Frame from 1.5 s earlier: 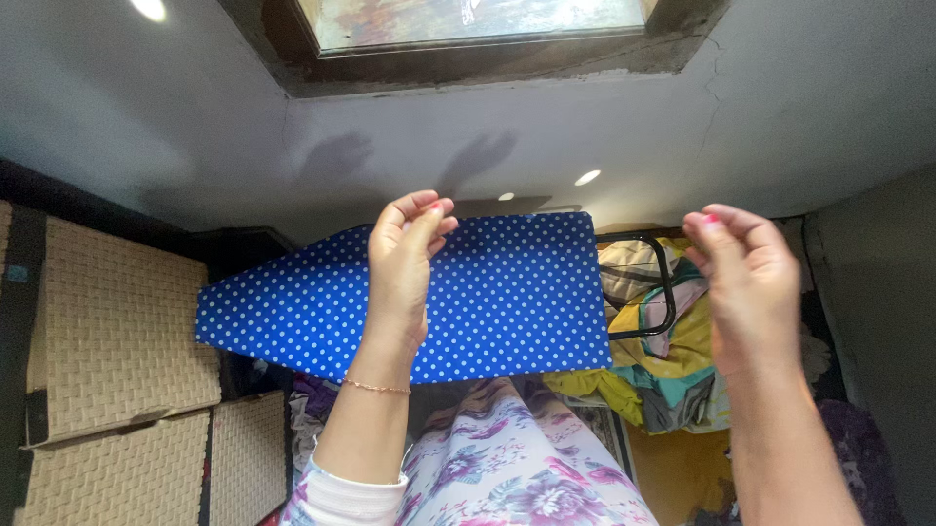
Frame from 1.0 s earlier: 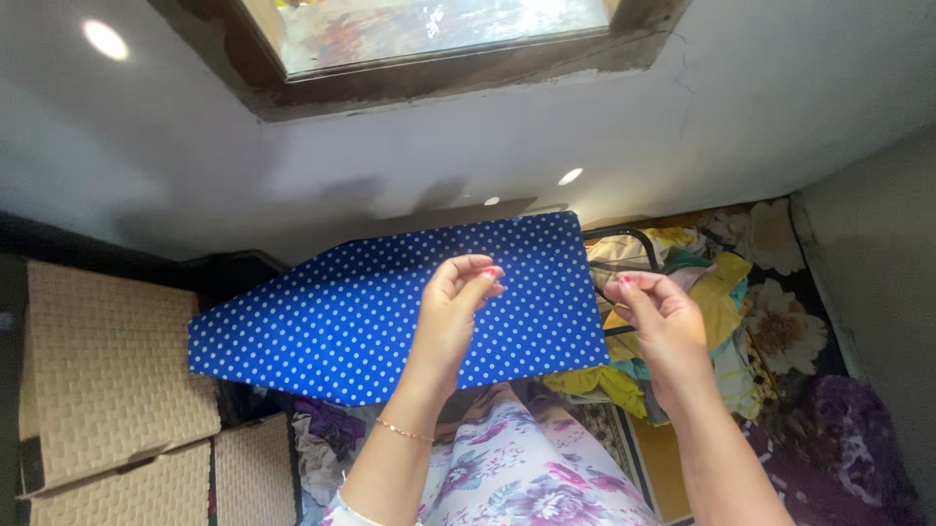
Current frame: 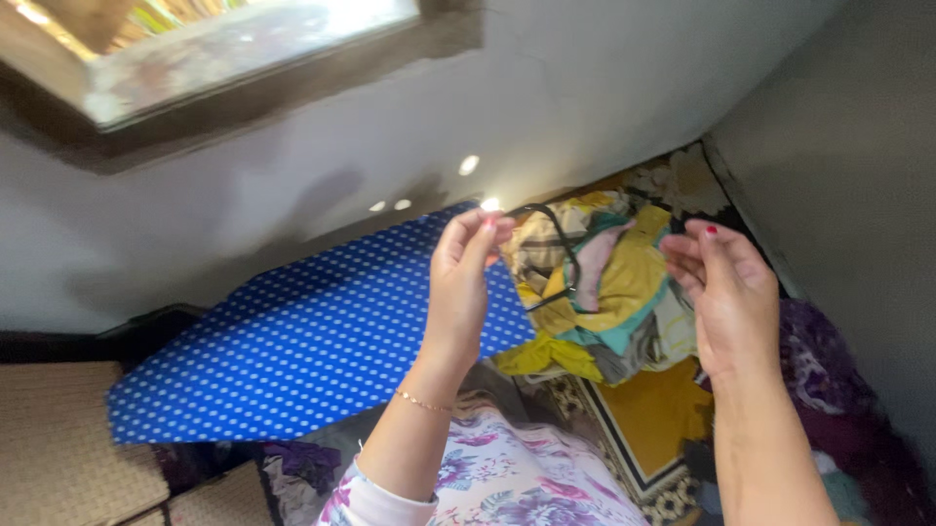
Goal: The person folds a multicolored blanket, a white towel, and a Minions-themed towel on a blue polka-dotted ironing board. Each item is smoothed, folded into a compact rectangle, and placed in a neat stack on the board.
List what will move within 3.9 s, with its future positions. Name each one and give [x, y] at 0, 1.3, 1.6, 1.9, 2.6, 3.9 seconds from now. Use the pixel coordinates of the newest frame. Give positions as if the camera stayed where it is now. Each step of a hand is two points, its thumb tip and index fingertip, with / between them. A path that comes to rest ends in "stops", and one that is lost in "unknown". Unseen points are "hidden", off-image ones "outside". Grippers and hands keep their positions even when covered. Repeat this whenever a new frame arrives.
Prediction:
multicolored teal and yellow blanket: [619, 278] [619, 278] [619, 278] [615, 282] [637, 266] [657, 245]
left hand: [488, 228]/[501, 219] [654, 266]/[649, 250] [605, 280]/[590, 264] [580, 302]/[536, 291] [629, 288]/[631, 286] [651, 224]/[658, 215]
right hand: [708, 232]/[689, 227] [680, 257]/[680, 242] [624, 271]/[630, 256] [578, 290]/[598, 261] [623, 271]/[638, 252] [704, 262]/[686, 251]

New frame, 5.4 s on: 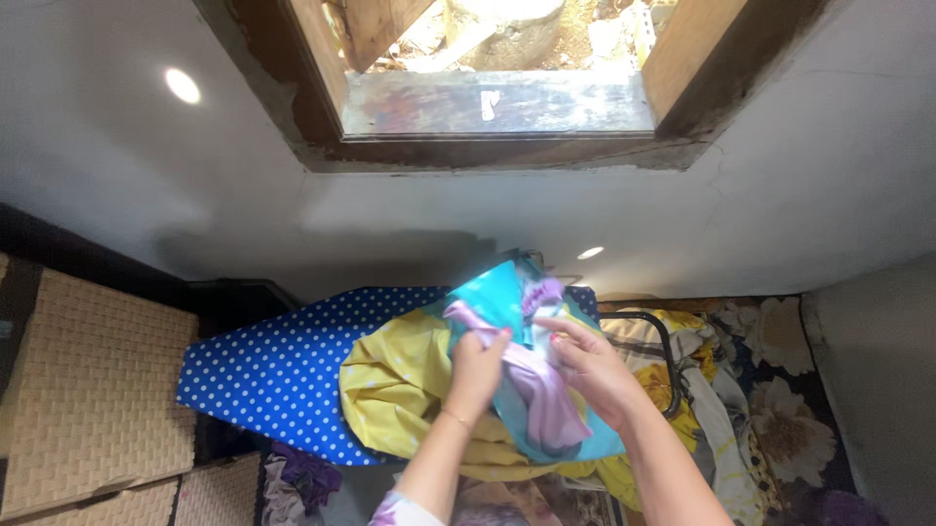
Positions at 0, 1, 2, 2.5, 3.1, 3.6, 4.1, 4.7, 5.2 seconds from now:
multicolored teal and yellow blanket: [483, 383] [489, 383] [548, 351] [555, 354] [561, 359] [576, 344] [582, 327] [570, 355] [598, 353]
left hand: [508, 333]/[502, 342] [398, 323]/[400, 322] [532, 372]/[524, 354] [544, 368]/[540, 353] [579, 329]/[584, 311] [517, 325]/[528, 314] [518, 316]/[499, 296] [511, 334]/[510, 308] [505, 319]/[502, 310]
right hand: [547, 337]/[533, 319] [575, 347]/[591, 338] [524, 391]/[520, 331] [574, 342]/[561, 333] [561, 377]/[556, 339] [666, 270]/[635, 267] [722, 252]/[714, 267] [607, 295]/[590, 295] [708, 297]/[659, 292]

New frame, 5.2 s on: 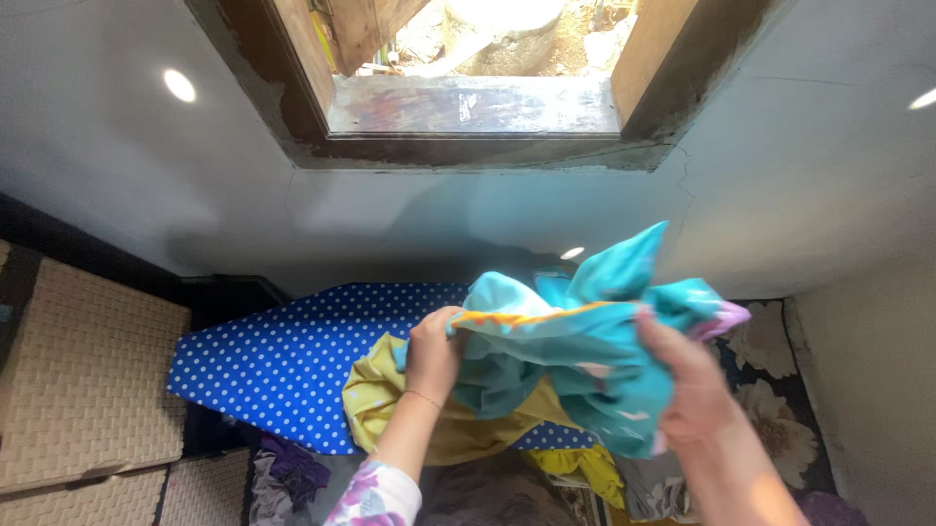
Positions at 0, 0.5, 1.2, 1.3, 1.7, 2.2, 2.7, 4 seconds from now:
multicolored teal and yellow blanket: [548, 358] [517, 361] [548, 347] [540, 350] [543, 369] [551, 335] [564, 345] [482, 353]
left hand: [467, 323]/[465, 314] [453, 312]/[467, 295] [431, 377]/[426, 371] [438, 364]/[437, 359] [483, 376]/[482, 360] [484, 322]/[478, 319] [505, 399]/[506, 374] [301, 355]/[307, 338]
right hand: [641, 306]/[600, 300] [598, 300]/[640, 256] [663, 254]/[659, 253] [626, 267]/[648, 253] [531, 356]/[537, 333] [525, 340]/[541, 308] [534, 394]/[506, 337] [677, 306]/[689, 292]

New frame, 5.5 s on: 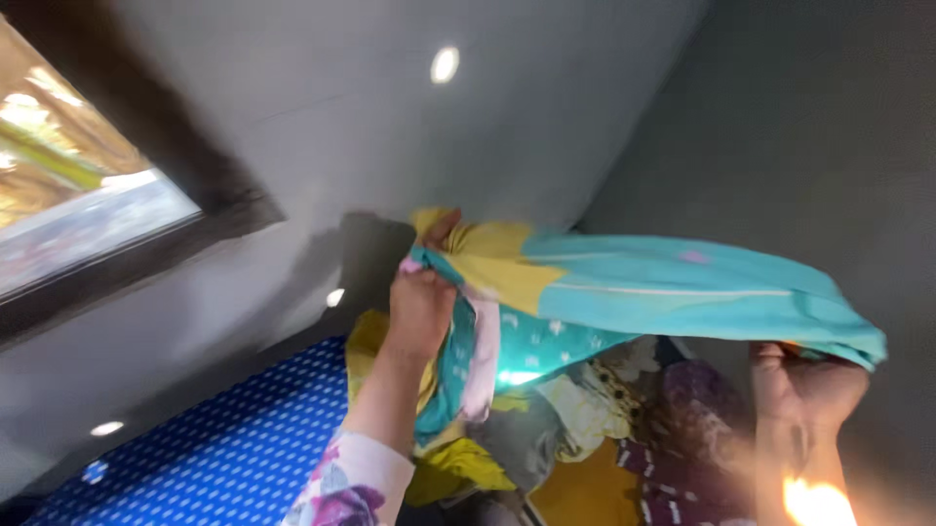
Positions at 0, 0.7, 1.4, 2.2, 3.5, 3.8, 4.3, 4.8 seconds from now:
multicolored teal and yellow blanket: [570, 307] [605, 318] [531, 358] [272, 425] [326, 425] [333, 424] [332, 433] [341, 443]
left hand: [444, 262]/[457, 218] [472, 238]/[456, 223] [452, 280]/[438, 268] [82, 443]/[75, 416] outside outside outside outside
right hand: [858, 320]/[840, 295] [766, 370]/[733, 361] [581, 441]/[590, 408] outside [422, 424]/[432, 403] [472, 415]/[478, 431] [491, 408]/[486, 402] [535, 379]/[542, 362]

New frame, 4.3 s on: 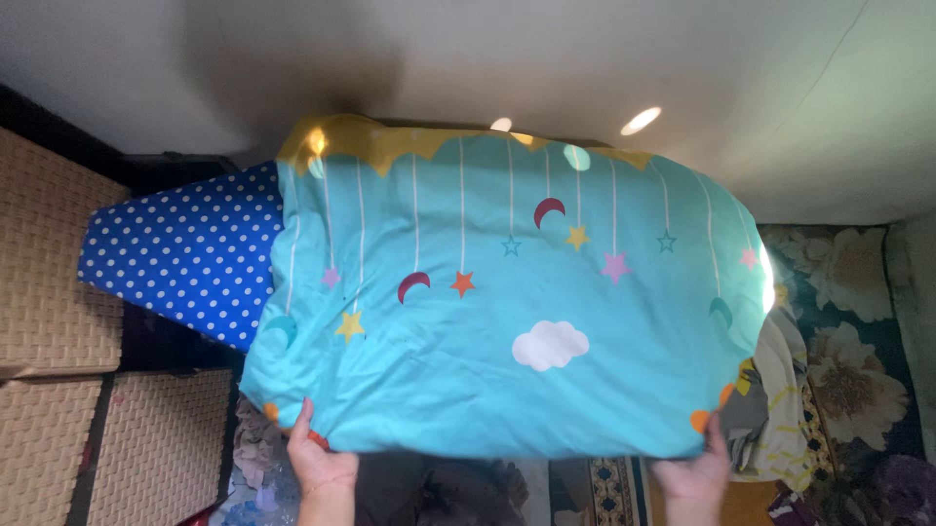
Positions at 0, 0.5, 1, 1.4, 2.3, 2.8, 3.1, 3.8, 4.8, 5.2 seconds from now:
multicolored teal and yellow blanket: [505, 295] [522, 319] [535, 260] [539, 271] [540, 289] [540, 276] [549, 278] [527, 275] [503, 288] [500, 289]
left hand: [306, 404]/[320, 389] [252, 416]/[239, 413] [305, 255]/[275, 265] [476, 283]/[455, 234] [653, 303]/[642, 253] [742, 320]/[727, 270] [747, 324]/[741, 269] [728, 310]/[715, 261] [470, 175]/[450, 200] [447, 168]/[424, 181]
right hand: [718, 415]/[696, 395] [806, 427]/[823, 412] [761, 260]/[769, 253] [598, 281]/[627, 239] [770, 328]/[815, 322] [807, 369]/[826, 362] [864, 336]/[870, 331] [753, 299]/[771, 273] [542, 199]/[540, 203] [534, 194]/[548, 193]

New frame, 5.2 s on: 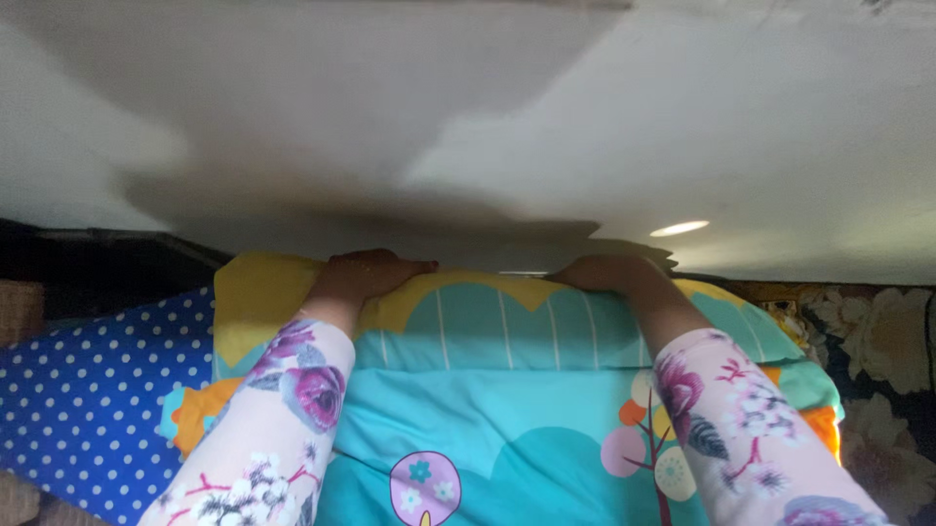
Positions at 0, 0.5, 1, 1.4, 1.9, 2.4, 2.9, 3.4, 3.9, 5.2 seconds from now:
multicolored teal and yellow blanket: [505, 402] [497, 388] [493, 379] [501, 380] [494, 404] [513, 427] [532, 430] [526, 418] [537, 426] [591, 408]
left hand: [433, 255]/[405, 263] [419, 228]/[421, 229] [406, 296]/[393, 242] [374, 307]/[374, 256] [277, 307]/[302, 275] [306, 502]/[272, 433] [459, 417]/[407, 354] [450, 422]/[406, 360] [478, 412]/[433, 338] [676, 438]/[668, 352]
right hand: [542, 277]/[557, 267] [542, 247]/[550, 261] [547, 220]/[540, 227] [546, 302]/[552, 273] [607, 312]/[618, 258] [591, 459]/[561, 406] [588, 430]/[602, 404] [703, 272]/[714, 271] [791, 429]/[803, 422] outside/[879, 367]

